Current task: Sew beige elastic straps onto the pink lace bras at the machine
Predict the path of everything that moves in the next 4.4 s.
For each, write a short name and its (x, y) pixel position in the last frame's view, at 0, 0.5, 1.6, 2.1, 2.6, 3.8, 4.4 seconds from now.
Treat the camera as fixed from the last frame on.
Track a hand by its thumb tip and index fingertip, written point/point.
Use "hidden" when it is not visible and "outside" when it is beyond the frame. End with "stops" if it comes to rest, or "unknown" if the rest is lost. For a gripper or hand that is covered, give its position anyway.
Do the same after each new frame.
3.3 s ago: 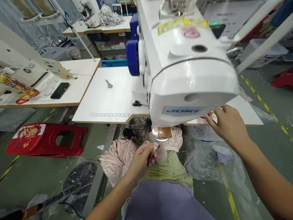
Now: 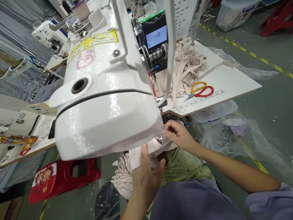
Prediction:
pink lace bra: (151, 149) (153, 147) (223, 147) (170, 140) (170, 140) hidden hidden
pink lace bra: hidden hidden hidden (133, 173) (149, 195) (182, 157) (165, 159)
left hand: (159, 159)/(143, 143) (161, 159)/(145, 142) (149, 162)/(152, 153) (133, 176)/(133, 177) (141, 183)/(143, 195) (180, 155)/(183, 143) (153, 151)/(155, 139)
right hand: (163, 131)/(166, 133) (167, 145)/(171, 144) unknown

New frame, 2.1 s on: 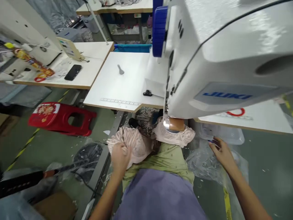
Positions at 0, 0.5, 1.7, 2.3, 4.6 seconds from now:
pink lace bra: (130, 144) (147, 163) (199, 148) (179, 143) (180, 139)
left hand: (130, 146)/(128, 147) (144, 152)/(140, 162) (199, 145)/(205, 138) (170, 133)/(174, 124) (171, 130)/(175, 128)
right hand: (207, 140)/(209, 137) (154, 176)/(165, 179) (216, 96)/(209, 104) (187, 113)/(188, 113) (177, 107)/(176, 105)

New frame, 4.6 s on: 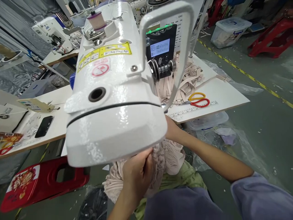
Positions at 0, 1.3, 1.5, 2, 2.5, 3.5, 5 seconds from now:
pink lace bra: (160, 160) (171, 165) (167, 162) (159, 156) (157, 162) (172, 160) (167, 163)
beige elastic strap: hidden hidden hidden hidden hidden (163, 122) (161, 170)
left hand: (148, 156)/(153, 149) (161, 158)/(159, 143) (162, 157)/(158, 143) (141, 158)/(136, 148) (139, 152)/(138, 165) (155, 161)/(151, 174) unknown

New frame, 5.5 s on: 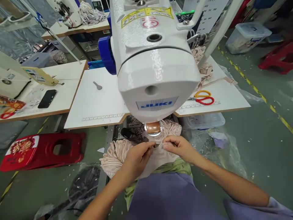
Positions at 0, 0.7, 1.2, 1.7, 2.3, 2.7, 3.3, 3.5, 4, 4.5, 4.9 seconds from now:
pink lace bra: (158, 157) (161, 159) (157, 158) (159, 157) (166, 152) (164, 154) (160, 143) (160, 142) (159, 141) (165, 138) (168, 140)
beige elastic strap: (158, 145) (154, 151) (154, 150) (155, 144) (162, 143) (162, 145) (154, 129) (155, 128) (156, 128) hidden hidden
left hand: (151, 149)/(155, 148) (150, 152)/(153, 154) (152, 146)/(153, 147) (150, 145)/(155, 145) (159, 148)/(161, 149) (161, 145)/(162, 146) (146, 136)/(152, 131) (145, 137)/(153, 131) (145, 134)/(153, 130) (150, 133)/(154, 126) (150, 132)/(154, 129)
right hand: (161, 147)/(162, 149) (157, 158)/(157, 162) (156, 152)/(153, 154) (157, 143)/(156, 147) (164, 145)/(165, 153) (165, 149)/(165, 155) (159, 126)/(167, 129) (159, 127)/(167, 131) (161, 131)/(156, 126) (162, 123)/(154, 118) (159, 119)/(151, 116)

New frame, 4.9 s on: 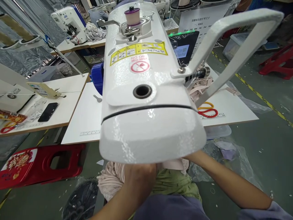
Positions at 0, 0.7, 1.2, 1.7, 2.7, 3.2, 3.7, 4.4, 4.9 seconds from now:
red and yellow handled scissors: (207, 111) (207, 111) (207, 111) (207, 111) (207, 111) (204, 117) (167, 182) (161, 182) (179, 175)
pink lace bra: (169, 165) (165, 162) (164, 160) (145, 179) (160, 175) (168, 173) (160, 178) (156, 178) (162, 174)
left hand: (150, 155)/(154, 151) (145, 158)/(142, 153) (147, 159)/(149, 156) (133, 169)/(135, 173) (149, 162)/(149, 171) (155, 166)/(154, 172) (153, 165)/(155, 168) (147, 163)/(150, 172) (142, 160)/(146, 162)
right hand: (159, 139)/(150, 136) (162, 143)/(156, 131) (167, 154)/(170, 159) (139, 165)/(140, 162) (157, 161)/(152, 158) (206, 119)/(202, 114) (174, 180)/(169, 169) (169, 184)/(163, 171) (185, 175)/(179, 168)

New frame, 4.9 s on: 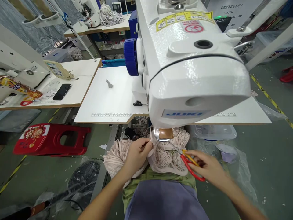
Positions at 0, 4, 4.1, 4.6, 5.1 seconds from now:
red and yellow handled scissors: (186, 158) (211, 108) stops
pink lace bra: (166, 159) (176, 138) stops
pink lace bra: hidden (172, 170) (177, 174) (185, 176) (169, 165)
beige elastic strap: hidden hidden hidden (189, 85) (197, 130)
left hand: (151, 142)/(153, 145) (182, 185)/(169, 187) (182, 179)/(167, 184) (176, 154)/(167, 162) (168, 148)/(159, 159)
right hand: (188, 162)/(183, 155) (193, 97)/(192, 100) (192, 87)/(193, 88) (188, 83)/(188, 84) (190, 134)/(187, 136)

